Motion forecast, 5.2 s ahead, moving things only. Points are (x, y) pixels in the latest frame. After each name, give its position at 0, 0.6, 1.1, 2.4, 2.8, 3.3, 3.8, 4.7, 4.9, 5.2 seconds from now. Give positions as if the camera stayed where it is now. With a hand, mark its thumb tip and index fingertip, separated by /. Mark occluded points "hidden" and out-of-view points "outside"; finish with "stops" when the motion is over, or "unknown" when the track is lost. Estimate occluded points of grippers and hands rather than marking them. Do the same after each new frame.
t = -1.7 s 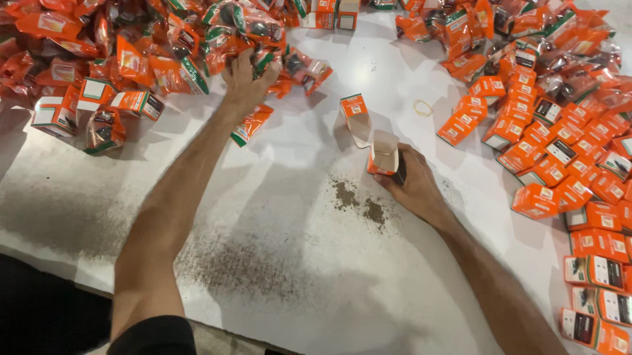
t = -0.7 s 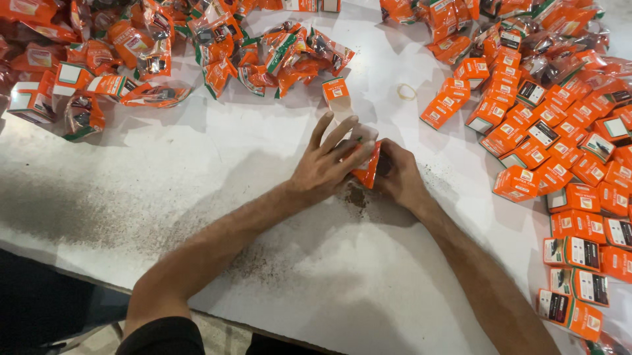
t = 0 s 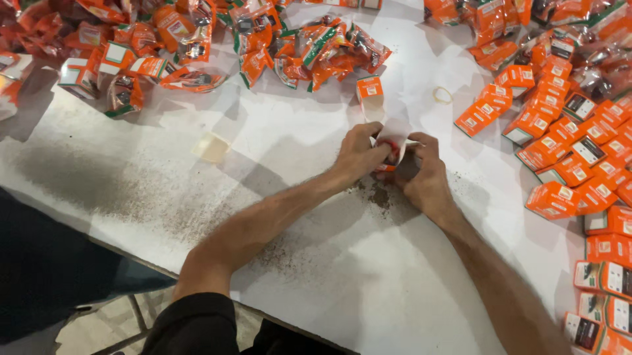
small orange carton: (392, 160) (393, 162) (400, 159) (485, 124) stops
small orange carton: (371, 99) (371, 99) (371, 99) (412, 146) (409, 146) (407, 152) (401, 155) (393, 156) stops
orange and green plastic packet: (368, 48) (368, 48) (368, 48) hidden (390, 65) (400, 151) (396, 150) hidden hidden hidden
left hand: (384, 150)/(384, 141) (383, 147)/(381, 145) (380, 168)/(389, 154) (365, 68)/(388, 39) (390, 70)/(385, 31) (389, 163)/(405, 143) (397, 151)/(402, 133) (389, 142)/(390, 144) (395, 145)/(396, 135) (393, 173)/(401, 153)
right hand: (380, 175)/(406, 142) (390, 180)/(394, 151) (383, 180)/(408, 152) (402, 162)/(424, 131) (401, 164)/(416, 138) (397, 171)/(407, 147) (397, 174)/(403, 142) (404, 179)/(401, 154) (401, 175)/(407, 153) (398, 176)/(423, 138)

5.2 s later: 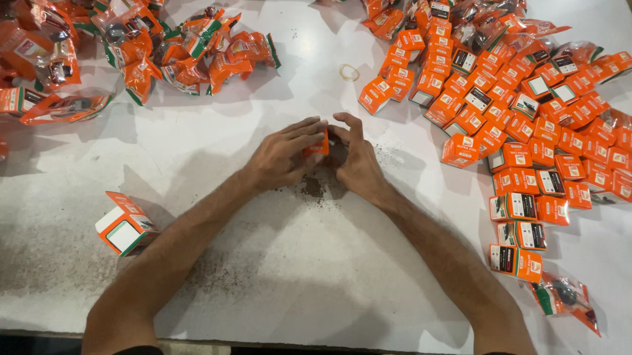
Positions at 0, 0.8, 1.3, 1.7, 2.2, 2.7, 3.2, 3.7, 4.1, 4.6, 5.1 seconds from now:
small orange carton: (317, 144) (321, 122) (323, 108) stops
small orange carton: (125, 227) (125, 227) (273, 164) (301, 152) (302, 149) (314, 157) (310, 151) (301, 149) stops
orange and green plastic packet: (229, 69) (229, 69) (229, 69) (229, 64) (263, 122) (307, 153) (309, 144) hidden hidden hidden hidden
left hand: (318, 159)/(320, 137) (237, 193)/(222, 159) (299, 177)/(274, 127) (232, 74)/(220, 55) (268, 142)/(256, 110) (306, 167)/(310, 139) (304, 145)/(300, 136) (304, 143)/(303, 137) (300, 138)/(300, 136) (298, 164)/(304, 145) (298, 185)/(302, 162)
right hand: (325, 160)/(337, 118) (346, 131)/(361, 96) (299, 180)/(296, 133) (298, 165)/(312, 127) (301, 166)/(312, 134) (315, 166)/(312, 133) (305, 169)/(311, 135) (309, 169)/(306, 136) (310, 170)/(310, 147) (308, 172)/(316, 128) (302, 179)/(304, 131)

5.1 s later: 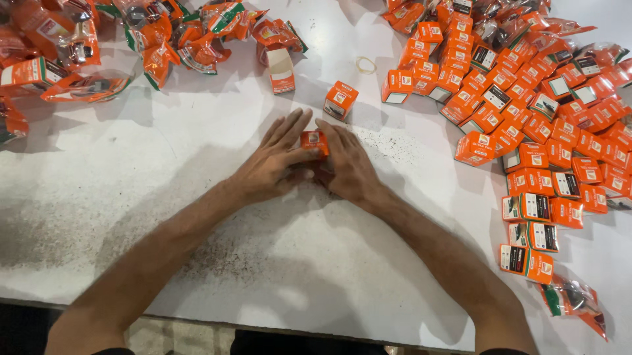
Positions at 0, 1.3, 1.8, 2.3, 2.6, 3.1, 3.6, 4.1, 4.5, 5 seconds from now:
small orange carton: (314, 144) (360, 87) (360, 87) (360, 87) (360, 87) (360, 87) (360, 87) (360, 87) (360, 87) hidden
small orange carton: (280, 71) (314, 122) (318, 136) (315, 138) (303, 131) (305, 135) (303, 134) (305, 138) (314, 143) (328, 101)
orange and green plastic packet: (279, 35) (268, 20) (306, 125) (304, 131) (303, 134) hidden hidden hidden hidden hidden
left hand: (310, 176)/(315, 154) (282, 22)/(274, 6) (305, 146)/(306, 117) (316, 142)/(309, 135) (312, 144)/(298, 118) (301, 128)/(295, 126) (298, 130)/(301, 112) (305, 147)/(304, 138) (306, 148)/(306, 141) (292, 143)/(285, 124)
right hand: (313, 171)/(319, 122) (317, 145)/(323, 111) (311, 158)/(314, 126) (310, 157)/(310, 127) (308, 156)/(308, 126) (318, 154)/(309, 127) (317, 154)/(316, 137) (318, 156)/(323, 130) (319, 154)/(320, 127) (321, 112)/(336, 84)

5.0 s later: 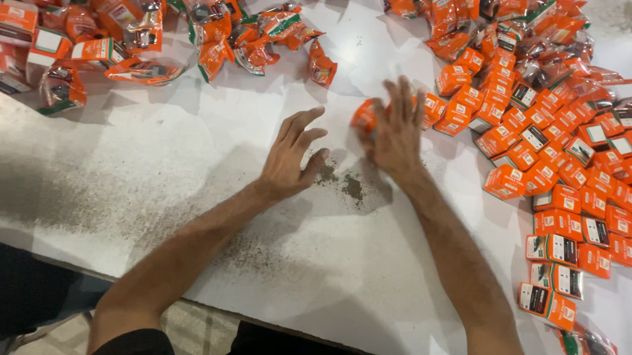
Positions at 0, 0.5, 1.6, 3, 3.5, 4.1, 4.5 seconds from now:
small orange carton: (366, 116) (436, 106) stops
small orange carton: hidden hidden (351, 129) (348, 151) (343, 153) (338, 153) (341, 160)
small orange carton: hidden hidden (253, 11) (355, 80) stops
orange and green plastic packet: hidden hidden (282, 118) (341, 147) (339, 150) hidden hidden
left hand: (327, 151)/(323, 132) (270, 104)/(259, 85) (259, 34)/outside (336, 168)/(347, 141) (337, 148)/(335, 127) (332, 140)/(331, 140) (340, 168)/(351, 152)
right hand: (356, 126)/(376, 101) (376, 132)/(387, 99) (385, 122)/(400, 91) (353, 178)/(353, 145) (344, 175)/(359, 137) (346, 174)/(347, 148) (349, 176)/(361, 153)

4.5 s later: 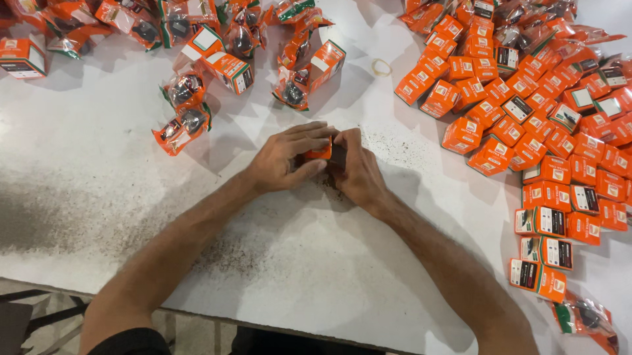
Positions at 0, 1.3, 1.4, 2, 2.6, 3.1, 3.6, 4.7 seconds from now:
small orange carton: (321, 151) (393, 109) (399, 106) stops
small orange carton: (324, 63) (359, 88) (353, 133) (323, 139) (333, 143) (331, 149) (321, 140) (326, 142)
orange and green plastic packet: (290, 91) (290, 91) (290, 91) (293, 97) (325, 144) (322, 142) hidden hidden
orange and green plastic packet: hidden (374, 68) (367, 91) (344, 100) stops
left hand: (318, 159)/(328, 142) (363, 97)/(359, 73) (357, 110)/(355, 94) (292, 115)/(298, 102) (316, 160)/(328, 131) (322, 148)/(320, 136) (319, 137)/(316, 132) (326, 154)/(323, 147)
right hand: (331, 166)/(341, 141) (370, 126)/(380, 88) (366, 130)/(365, 95) (333, 148)/(335, 132) (337, 151)/(335, 125) (326, 166)/(332, 124) (332, 164)/(329, 131) (332, 160)/(342, 132)

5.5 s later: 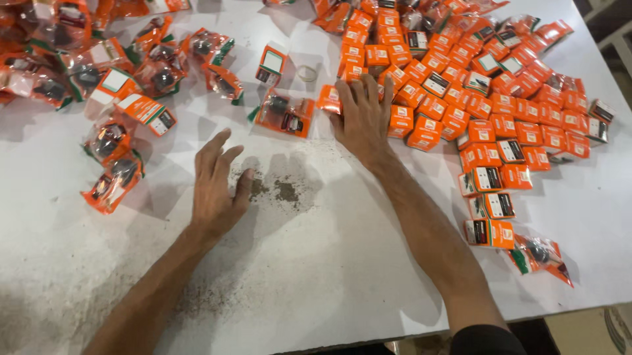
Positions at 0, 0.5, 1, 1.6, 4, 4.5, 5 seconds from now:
small orange carton: (331, 99) (369, 83) (368, 81) hidden hidden hidden hidden
orange and green plastic packet: (284, 113) (284, 113) (249, 129) (253, 147) (261, 138) stops
small orange carton: hidden hidden hidden hidden outside (73, 253) (73, 253)
small orange carton: hidden hidden hidden outside (212, 65) stops
left hand: (249, 171)/(240, 147) (249, 172)/(236, 147) (252, 175)/(232, 138) (265, 198)/(246, 167) (274, 200)/(255, 172) (253, 182)/(234, 146) (146, 200)/(92, 177)
right hand: (328, 115)/(339, 85) (366, 102)/(385, 68) (256, 107)/(260, 72) outside outside (200, 47)/outside (274, 55)/(289, 38)

